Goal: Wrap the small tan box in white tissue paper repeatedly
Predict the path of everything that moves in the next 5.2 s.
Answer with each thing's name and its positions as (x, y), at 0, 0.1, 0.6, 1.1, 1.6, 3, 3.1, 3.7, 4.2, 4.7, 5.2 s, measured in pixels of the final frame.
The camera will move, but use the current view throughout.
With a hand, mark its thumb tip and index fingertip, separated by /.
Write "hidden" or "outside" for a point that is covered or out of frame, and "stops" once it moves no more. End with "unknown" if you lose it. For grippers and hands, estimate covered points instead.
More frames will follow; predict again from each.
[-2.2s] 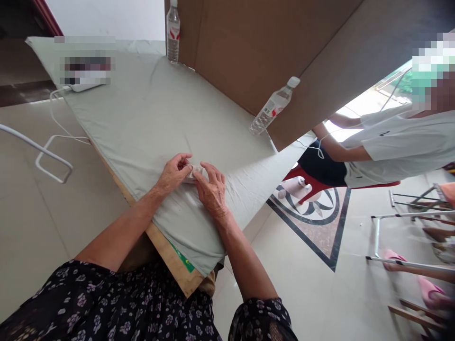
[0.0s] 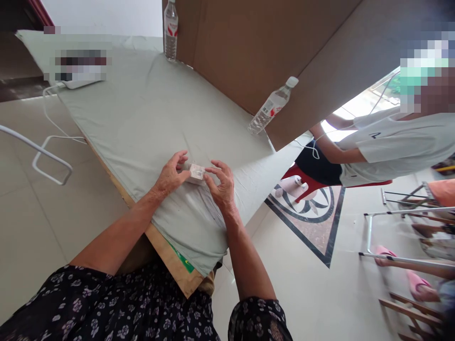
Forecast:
small tan box: (196, 173) (195, 172) (198, 170) (194, 179) hidden (195, 172) (195, 172) (195, 172) (195, 172) (229, 164) (242, 171)
white tissue paper: (196, 172) (195, 171) (199, 166) (200, 166) (196, 172) (199, 160) (199, 162) (196, 158) (197, 166) stops
left hand: (189, 173)/(188, 152) (190, 175)/(189, 152) (193, 179)/(195, 150) (198, 173)/(197, 159) (194, 166)/(196, 157) (175, 156)/(170, 154) (175, 159)/(171, 152) (178, 155)/(172, 143) (180, 177)/(180, 167) (189, 192)/(191, 167) (186, 183)/(194, 167)
right hand: (204, 174)/(203, 170) (202, 173)/(200, 170) (207, 156)/(203, 158) (211, 132)/(210, 136) (196, 159)/(204, 161) (225, 159)/(227, 158) (225, 159)/(226, 158) (208, 163)/(214, 154) (201, 192)/(197, 188) (222, 169)/(229, 158) (203, 178)/(205, 162)

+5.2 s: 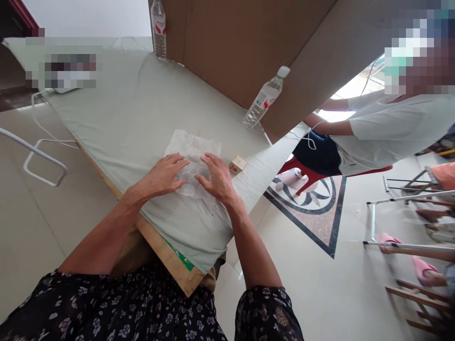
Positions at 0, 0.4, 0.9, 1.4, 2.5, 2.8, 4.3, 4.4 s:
small tan box: (237, 165) (237, 165) (237, 165) (222, 159) (192, 167) (192, 167) (194, 171) hidden
white tissue paper: (193, 163) (192, 163) (193, 167) (193, 166) (193, 166) (193, 163) (196, 156) (196, 154)
left hand: (183, 181)/(190, 164) (183, 190)/(185, 167) (177, 184)/(184, 164) (177, 185)/(182, 160) (176, 192)/(181, 167) (178, 191)/(183, 177) (192, 165)/(186, 166) (191, 166)/(186, 165)
right hand: (199, 175)/(201, 159) (192, 185)/(195, 164) (211, 173)/(213, 164) (217, 165)/(225, 154) (194, 194)/(195, 174) (198, 187)/(191, 188) (200, 167)/(196, 165) (196, 170)/(192, 169)

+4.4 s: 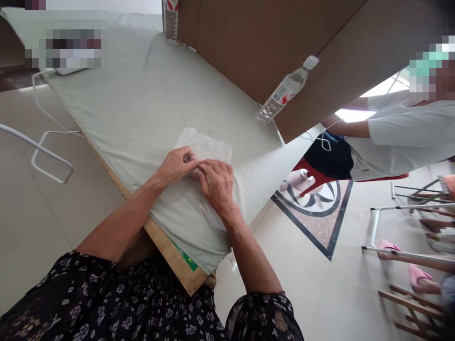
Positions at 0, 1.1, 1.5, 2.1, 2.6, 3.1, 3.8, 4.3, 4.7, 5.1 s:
white tissue paper: (204, 152) (200, 152) (209, 151) (212, 161) (210, 159) (210, 156) (208, 152) (209, 155) (207, 152) (210, 159)
left hand: (199, 163)/(193, 163) (179, 159)/(173, 161) (194, 162)/(195, 162) (198, 169)/(202, 168) (199, 172)/(202, 168) (200, 172)/(204, 168) (203, 172)/(207, 159) (200, 173)/(204, 153) (203, 170)/(204, 153) (203, 171)/(208, 155)
right hand: (203, 169)/(199, 167) (191, 169)/(192, 166) (195, 171)/(196, 164) (224, 177)/(232, 169) (216, 168)/(229, 151) (215, 167)/(225, 147) (204, 167)/(212, 142) (207, 173)/(207, 144) (206, 176)/(200, 145) (227, 157)/(233, 140)

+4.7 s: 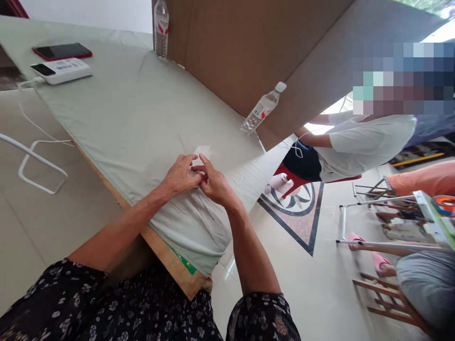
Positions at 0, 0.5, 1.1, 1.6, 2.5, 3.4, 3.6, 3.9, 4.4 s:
white tissue paper: (200, 158) (203, 164) (206, 165) (206, 166) (204, 163) (204, 161) (202, 165) (196, 166) (195, 182)
left hand: (197, 175)/(197, 160) (196, 176)/(201, 161) (197, 180)/(202, 164) (197, 179)/(203, 162) (197, 181)/(206, 173) (197, 178)/(202, 171) (196, 177)/(196, 167) (196, 176)/(193, 158) (193, 180)/(194, 174)
right hand: (199, 181)/(194, 152) (217, 163)/(222, 147) (218, 150)/(221, 153) (208, 152)/(213, 148) (200, 157)/(208, 146) (204, 150)/(203, 150) (203, 153)/(201, 156) (201, 167)/(197, 168) (197, 188)/(192, 177)

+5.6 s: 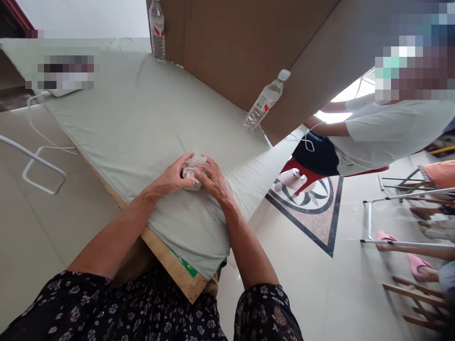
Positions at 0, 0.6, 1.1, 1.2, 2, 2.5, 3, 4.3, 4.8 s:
left hand: (195, 181)/(193, 154) (195, 176)/(193, 155) (195, 167)/(195, 162) (195, 165)/(193, 166) (193, 172)/(189, 154) (192, 172)/(189, 153) (192, 171)/(188, 152) (186, 158)/(184, 148) (185, 160)/(184, 148)
right hand: (193, 171)/(192, 169) (191, 182)/(194, 168) (189, 184)/(192, 171) (188, 184)/(192, 172) (192, 174)/(205, 154) (201, 160)/(199, 157) (197, 157)/(198, 158) (192, 171)/(189, 171) (191, 178)/(196, 156)

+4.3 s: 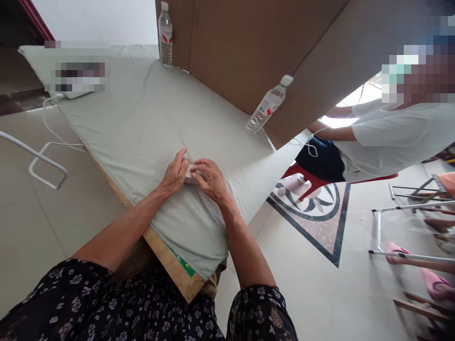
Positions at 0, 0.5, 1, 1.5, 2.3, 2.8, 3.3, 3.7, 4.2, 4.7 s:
left hand: (188, 159)/(186, 149) (187, 162)/(186, 150) (184, 160)/(185, 150) (178, 158)/(179, 149) (182, 164)/(178, 148) (185, 172)/(184, 151) (184, 171)/(183, 150) (184, 171)/(185, 152) (184, 171)/(185, 153) (195, 174)/(189, 153)
right hand: (193, 172)/(190, 172) (191, 179)/(198, 157) (186, 180)/(198, 157) (189, 178)/(199, 156) (188, 179)/(196, 159) (188, 178)/(198, 159) (186, 180)/(198, 158) (188, 179)/(196, 161) (194, 173)/(191, 172) (200, 160)/(196, 162)

